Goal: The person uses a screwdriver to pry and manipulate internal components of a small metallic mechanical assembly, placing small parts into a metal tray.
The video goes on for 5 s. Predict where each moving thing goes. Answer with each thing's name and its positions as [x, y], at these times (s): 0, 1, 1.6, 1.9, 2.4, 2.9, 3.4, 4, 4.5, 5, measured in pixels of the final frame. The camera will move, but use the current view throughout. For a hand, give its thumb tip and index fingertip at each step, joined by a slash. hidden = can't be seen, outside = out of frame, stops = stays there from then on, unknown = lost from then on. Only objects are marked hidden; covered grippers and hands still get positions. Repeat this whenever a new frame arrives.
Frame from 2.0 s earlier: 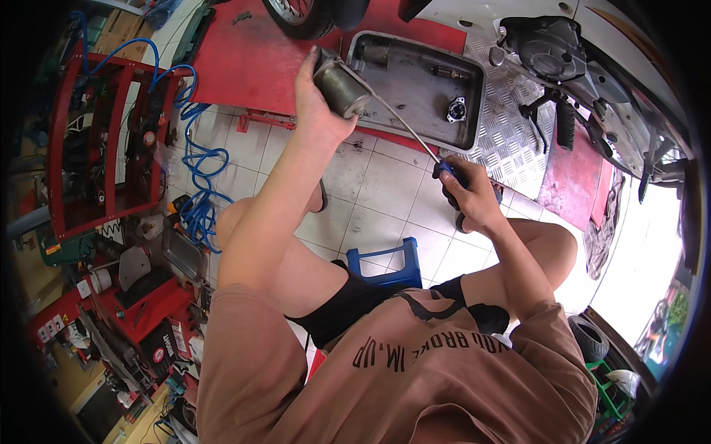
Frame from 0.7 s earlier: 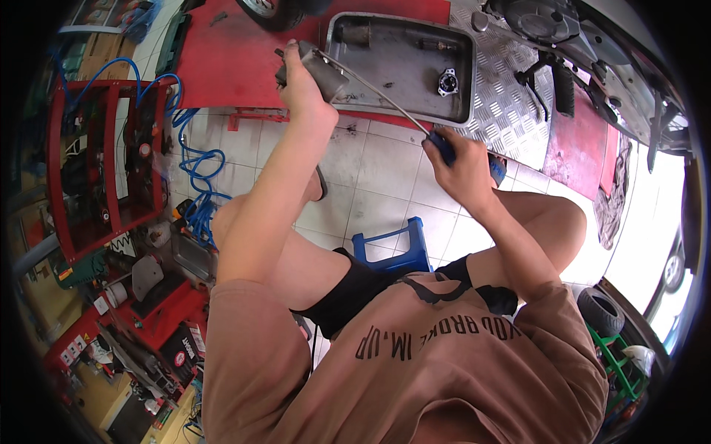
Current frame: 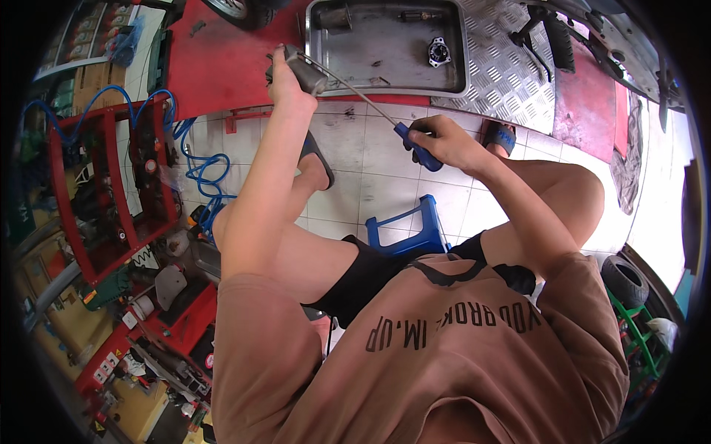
left hand: [280, 46]/[288, 60] [286, 49]/[294, 64] [288, 50]/[295, 65] [290, 49]/[296, 66] [292, 49]/[296, 67] [297, 48]/[296, 71] stops

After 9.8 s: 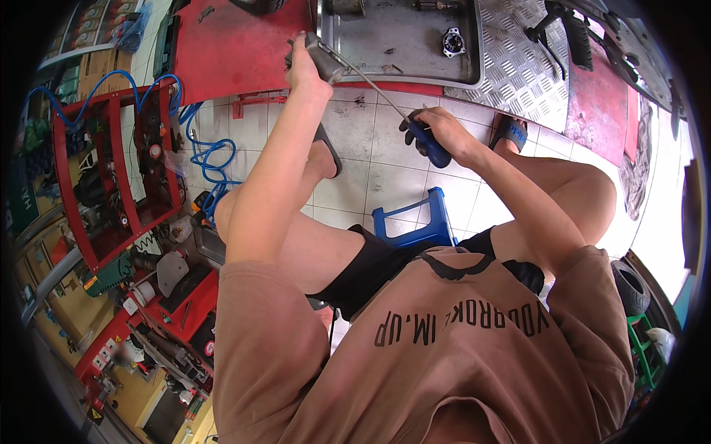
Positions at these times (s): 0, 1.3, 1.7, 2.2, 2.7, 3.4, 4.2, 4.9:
cylindrical metal starter motor: [323, 60] [323, 61] [323, 62] [322, 62] [319, 64] [316, 68] [275, 58] [272, 62]
long blue-handled screwdriver: [393, 107] [393, 105] [393, 106] [396, 104] [403, 105] [438, 84] [395, 26] [347, 47]
left hand: [301, 32]/[310, 45] [304, 31]/[309, 51] [305, 31]/[306, 52] [308, 31]/[306, 53] [302, 35]/[304, 56] [301, 37]/[301, 59] [239, 28]/[262, 31] [234, 36]/[256, 38]
right hand: [412, 119]/[410, 126] [412, 124]/[414, 125] [407, 128]/[413, 127] [409, 119]/[412, 125] [418, 116]/[416, 131] [440, 100]/[444, 104] [403, 54]/[411, 45] [359, 68]/[364, 59]

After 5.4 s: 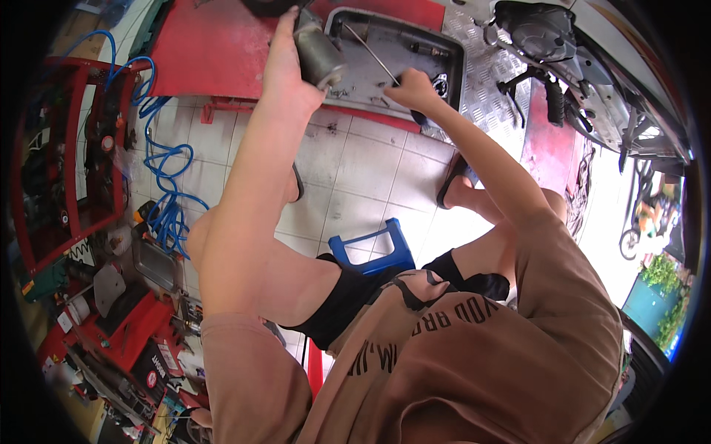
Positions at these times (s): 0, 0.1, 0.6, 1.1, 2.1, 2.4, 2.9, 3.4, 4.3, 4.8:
cylindrical metal starter motor: [317, 53] [320, 51] [332, 51] [315, 46] [310, 52] [310, 52] [310, 52] [311, 51] [335, 55] [314, 74]
long blue-handled screwdriver: [388, 72] [413, 82] [450, 85] [421, 100] [410, 104] [409, 105] [404, 103] [405, 103] [409, 115] [379, 118]
left hand: [292, 13]/[310, 28] [298, 9]/[319, 21] [302, 12]/[342, 25] [284, 32]/[320, 22] [282, 39]/[321, 32] [285, 40]/[317, 29] [287, 40]/[321, 30] [280, 37]/[316, 25] [315, 23]/[330, 31] [290, 53]/[310, 57]
right hand: [385, 94]/[397, 95] [414, 101]/[414, 99] [466, 125]/[459, 108] [453, 140]/[444, 133] [442, 140]/[434, 130] [440, 142]/[434, 134] [432, 145]/[431, 130] [436, 142]/[434, 128] [429, 148]/[426, 150] [401, 144]/[403, 149]

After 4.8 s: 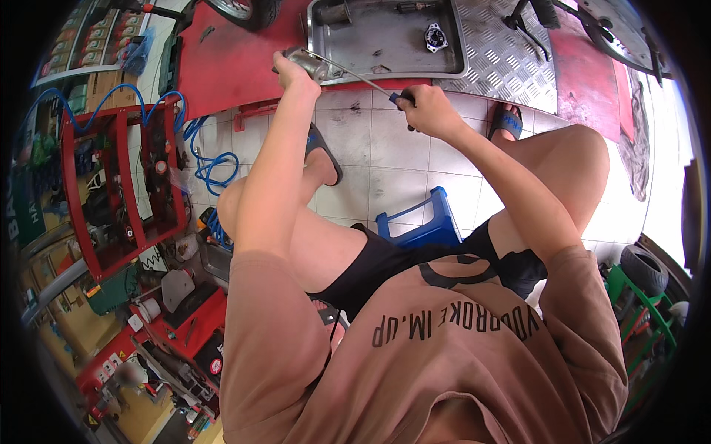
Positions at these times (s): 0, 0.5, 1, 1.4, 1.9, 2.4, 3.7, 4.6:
cylindrical metal starter motor: [306, 63] [302, 64] [313, 69] [316, 71] [315, 71] [317, 72] [320, 69] [303, 61]
long blue-handled screwdriver: [369, 83] [370, 93] [379, 99] [379, 99] [383, 100] [382, 100] [388, 102] [387, 93]
left hand: [276, 53]/[297, 51] [277, 53]/[297, 50] [288, 52]/[304, 55] [291, 50]/[307, 57] [293, 51]/[308, 58] [296, 50]/[311, 59] [299, 49]/[313, 57] [292, 58]/[305, 70]
right hand: [398, 101]/[406, 107] [390, 105]/[390, 115] [395, 114]/[405, 117] [394, 118]/[401, 119] [394, 119]/[401, 125] [393, 114]/[401, 121] [396, 117]/[406, 121] [406, 98]/[406, 114]

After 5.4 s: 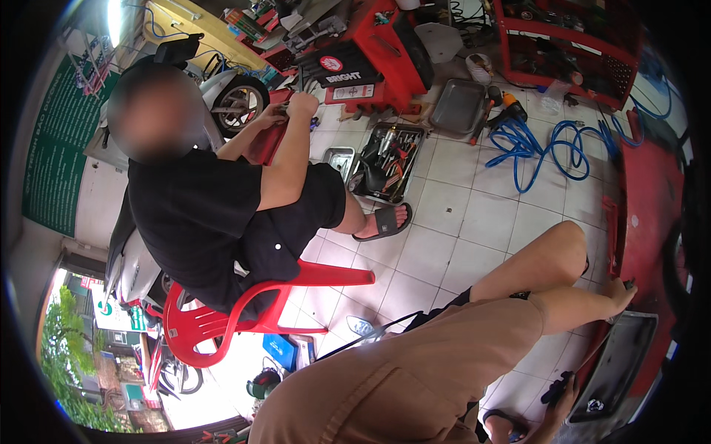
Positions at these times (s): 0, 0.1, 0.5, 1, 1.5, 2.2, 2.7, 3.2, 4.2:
cylindrical metal starter motor: [628, 291] [628, 291] [629, 291] [627, 300] [618, 306] [615, 325] stops
left hand: [634, 287]/[621, 287] [634, 287]/[622, 287] [634, 288]/[622, 287] [633, 296]/[621, 293] [636, 290]/[627, 297] [635, 312]/[625, 316] [633, 309]/[625, 316] [634, 311]/[622, 312] [631, 311]/[618, 314]
right hand: [575, 374]/[567, 373] [576, 375]/[568, 374] [579, 380]/[571, 376] [571, 384]/[568, 381] [568, 383]/[565, 379] [567, 384]/[561, 382] [568, 384]/[560, 380] [566, 384]/[559, 382] [565, 382]/[557, 385]

